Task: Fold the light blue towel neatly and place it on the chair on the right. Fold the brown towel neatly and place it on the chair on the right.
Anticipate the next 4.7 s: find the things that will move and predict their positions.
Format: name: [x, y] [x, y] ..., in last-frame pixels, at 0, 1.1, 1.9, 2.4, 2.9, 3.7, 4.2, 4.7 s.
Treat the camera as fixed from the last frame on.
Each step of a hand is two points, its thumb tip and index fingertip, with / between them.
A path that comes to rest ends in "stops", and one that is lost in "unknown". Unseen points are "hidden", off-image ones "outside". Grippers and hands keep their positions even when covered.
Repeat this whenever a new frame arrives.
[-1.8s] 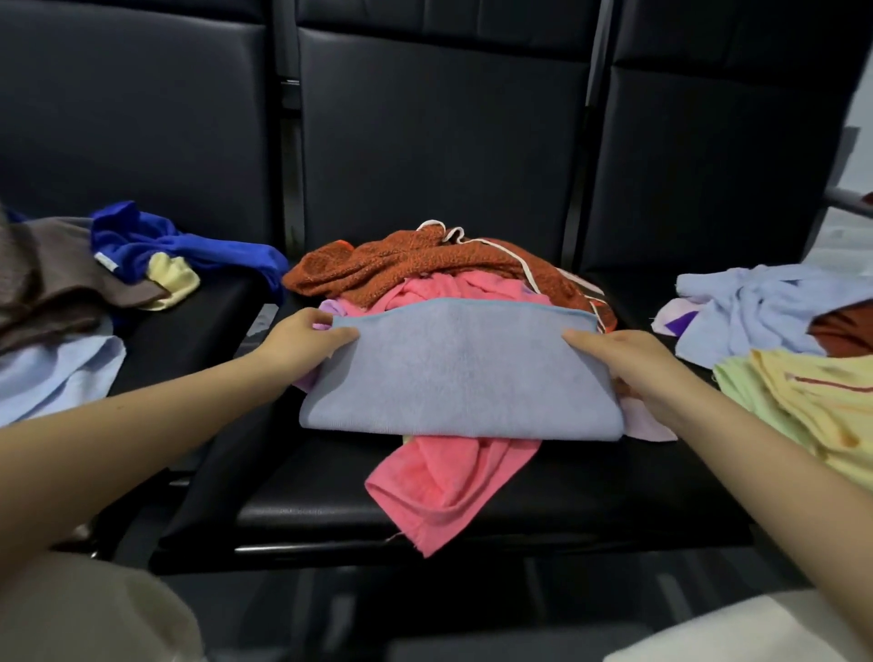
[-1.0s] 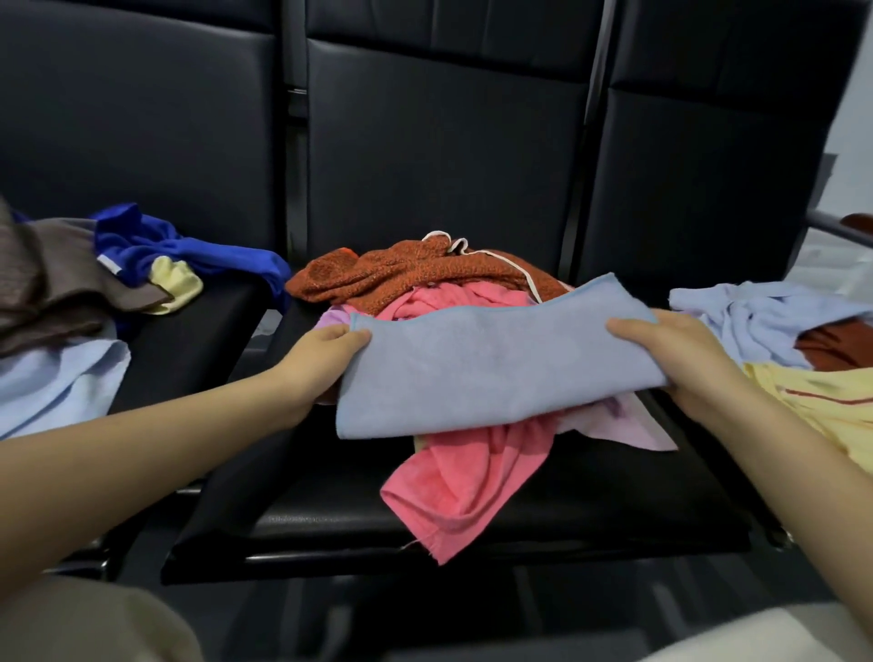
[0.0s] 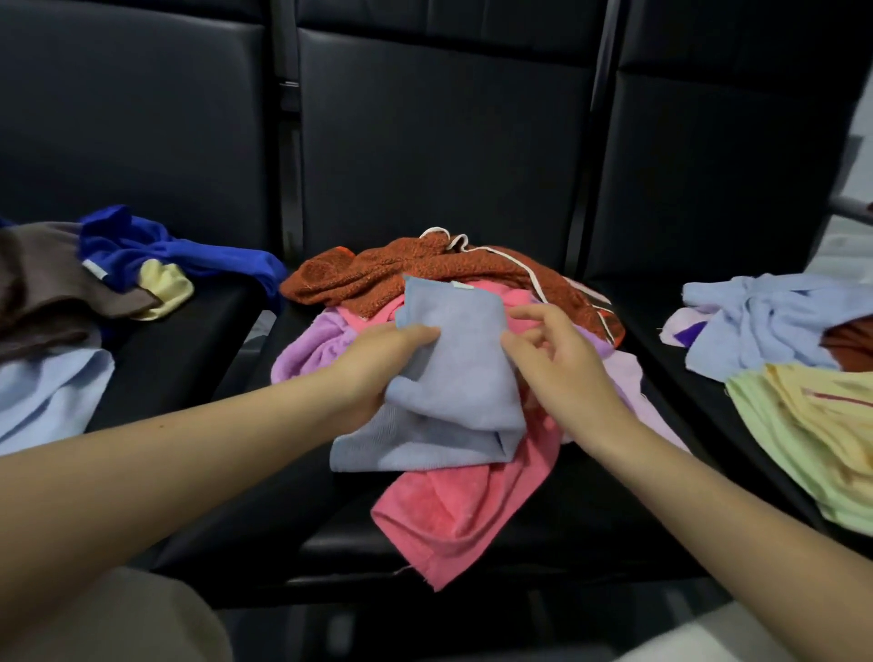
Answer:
light blue towel: [450, 382] [463, 343] outside [772, 370] [803, 369] stops
brown towel with orange border: [851, 344] [851, 344] [851, 344] [851, 344] outside outside [772, 35] [502, 43]
left hand: [437, 330]/[440, 344] [427, 303]/[411, 279] [858, 392]/[777, 364] [752, 371]/[684, 345] [783, 359]/[769, 347] [791, 306]/[770, 337] outside outside
right hand: [502, 331]/[505, 311] [490, 331]/[474, 315] outside [834, 377]/outside outside outside outside outside

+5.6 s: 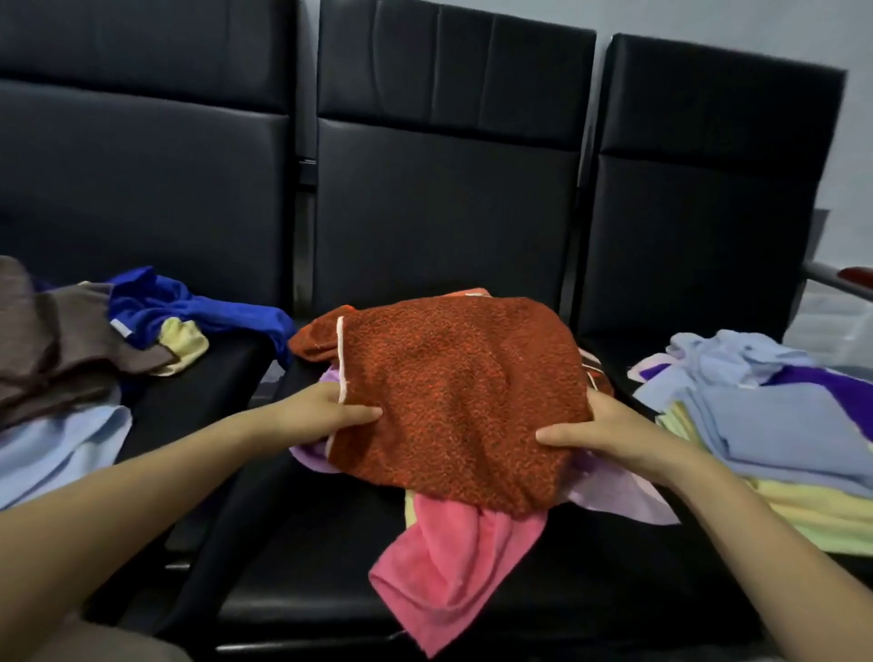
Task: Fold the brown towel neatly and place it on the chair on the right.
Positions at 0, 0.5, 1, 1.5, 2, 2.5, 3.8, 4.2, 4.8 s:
brown towel with orange border: [457, 403] [514, 403] [485, 493] [472, 462] [465, 486] [452, 467] [473, 469] [479, 464] [471, 470]
left hand: [382, 408]/[384, 413] [377, 255]/[401, 279] [372, 391]/[359, 423] [388, 318]/[387, 328] [324, 323]/[343, 331] [368, 369]/[360, 384] [354, 313]/[376, 330] [354, 293]/[370, 283] [349, 326]/[346, 336]
right hand: [530, 444]/[526, 395] [641, 306]/[611, 313] [578, 398]/[589, 420] [531, 346]/[536, 343] [473, 414]/[507, 432] [428, 394]/[435, 383] [553, 343]/[544, 343] [563, 328]/[550, 332] [571, 352]/[574, 335]

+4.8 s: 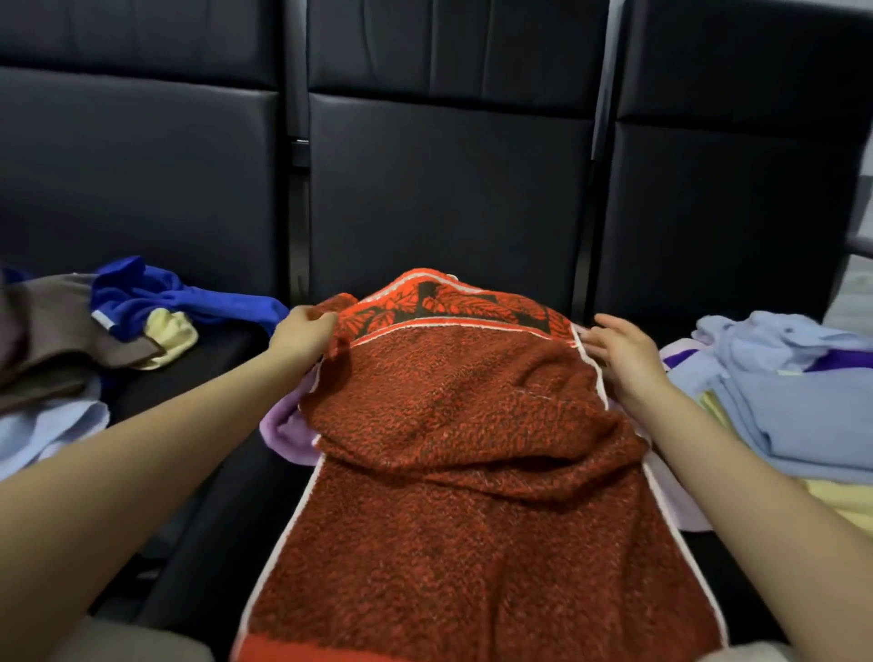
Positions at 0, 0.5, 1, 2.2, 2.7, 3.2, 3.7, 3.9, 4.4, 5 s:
brown towel with orange border: [471, 471] [478, 489] [477, 486] [462, 401] [469, 413] [473, 423] [512, 508] [513, 507] [497, 435] [474, 435]
left hand: [339, 313]/[337, 324] [467, 468]/[464, 470] [467, 619]/[459, 604] [358, 324]/[360, 335] [359, 361]/[365, 369] [362, 342]/[368, 341] [379, 443]/[363, 453] [369, 408]/[360, 433] [365, 361]/[367, 377] [346, 379]/[341, 393]
right hand: [585, 336]/[588, 318] [535, 460]/[551, 469] [510, 648]/[505, 608] [581, 370]/[578, 394] [581, 358]/[567, 355] [574, 386]/[567, 384] [645, 481]/[639, 490] [664, 406]/[646, 407] [611, 319]/[599, 331] [546, 335]/[540, 333]

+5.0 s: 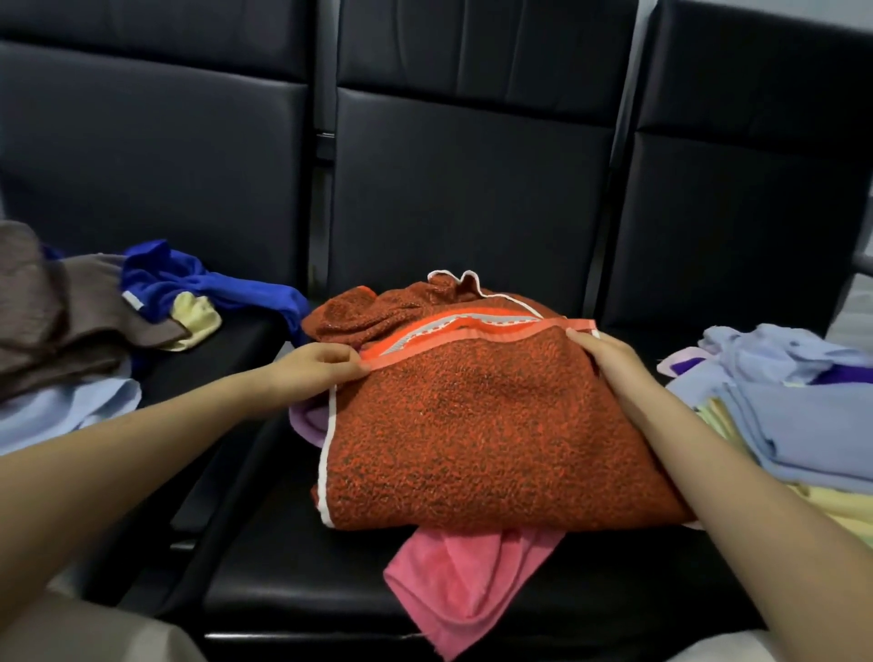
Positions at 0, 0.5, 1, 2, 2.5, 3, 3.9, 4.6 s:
brown towel with orange border: [488, 426] [502, 383] [507, 186] [463, 416] [458, 429] [461, 413] [480, 429] [482, 431]
left hand: [370, 366]/[364, 379] [345, 256]/[333, 278] outside [358, 241]/[340, 255] [358, 275]/[350, 305] [359, 369]/[349, 391] [357, 492]/[312, 486] [341, 512]/[297, 527]
right hand: [561, 334]/[554, 331] [628, 268]/[621, 283] outside [594, 290]/[580, 295] [570, 315]/[578, 320] [588, 414]/[599, 393] [676, 468]/[663, 435] [664, 507]/[704, 535]

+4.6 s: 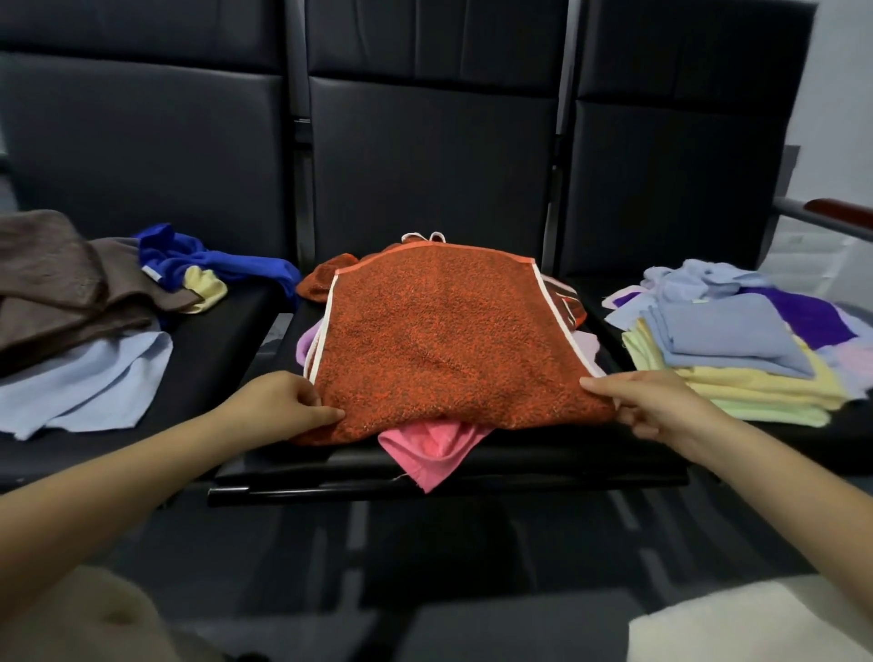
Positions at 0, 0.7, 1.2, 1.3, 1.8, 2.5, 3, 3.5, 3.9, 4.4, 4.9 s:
brown towel with orange border: [443, 341] [442, 344] [444, 344] [443, 345] [441, 346] [441, 349] [447, 327] [454, 356] [448, 351] [442, 345] [444, 340]
left hand: [343, 412]/[311, 422] [336, 382]/[313, 394] [323, 385]/[305, 391] [322, 387]/[313, 378] [320, 396]/[329, 381] [382, 443]/[379, 430] [361, 341]/[329, 336] [366, 345]/[376, 357] [350, 311]/[348, 321] [339, 290]/[338, 294] [348, 307]/[340, 317]
right hand: [578, 383]/[604, 397] [565, 441]/[564, 430] [584, 399]/[579, 400] [577, 413]/[570, 404] [581, 416]/[604, 433] [540, 452]/[540, 424] [623, 300]/[608, 309] [591, 323]/[576, 344] [575, 320]/[549, 301] [530, 290]/[530, 304] [534, 288]/[538, 293]

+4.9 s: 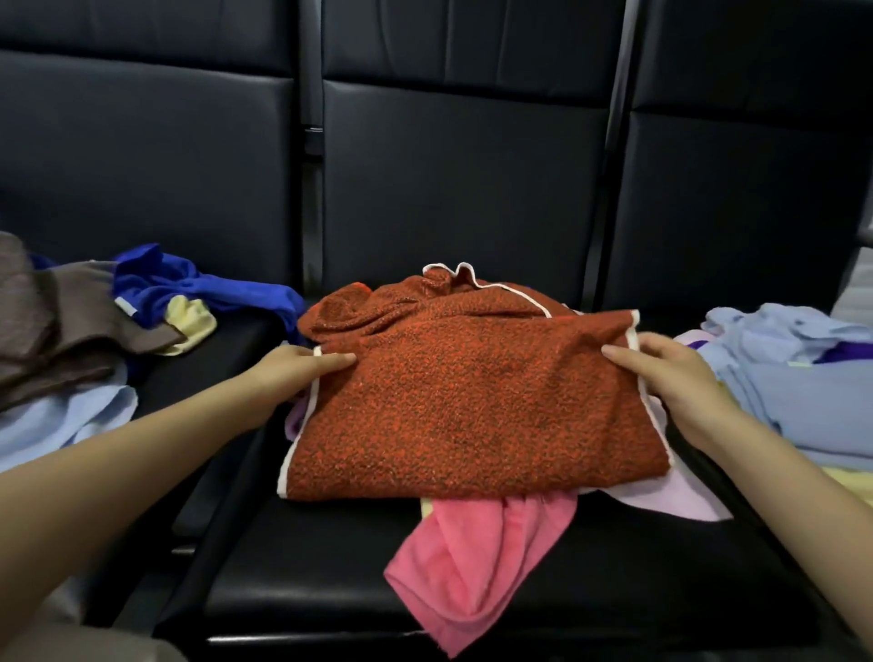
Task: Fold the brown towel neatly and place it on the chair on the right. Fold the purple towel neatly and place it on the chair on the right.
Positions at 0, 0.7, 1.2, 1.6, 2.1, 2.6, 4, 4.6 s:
brown towel with orange border: [475, 407] [518, 406] [444, 422] [422, 410] [413, 422] [661, 400] outside outside
dark purple towel: [848, 352] [848, 352] [848, 352] [848, 352] [848, 352] [848, 352] outside outside
left hand: [357, 359]/[346, 371] [360, 343]/[369, 355] [414, 356]/[424, 361] [340, 344]/[364, 361] [380, 377]/[373, 378] [596, 327]/[589, 311] [831, 388]/[815, 385] [848, 278]/[832, 321]
right hand: [595, 346]/[596, 351] [656, 311]/[644, 319] [463, 353]/[449, 346] [480, 360]/[497, 346] [436, 397]/[439, 388] [666, 364]/[659, 368] outside outside

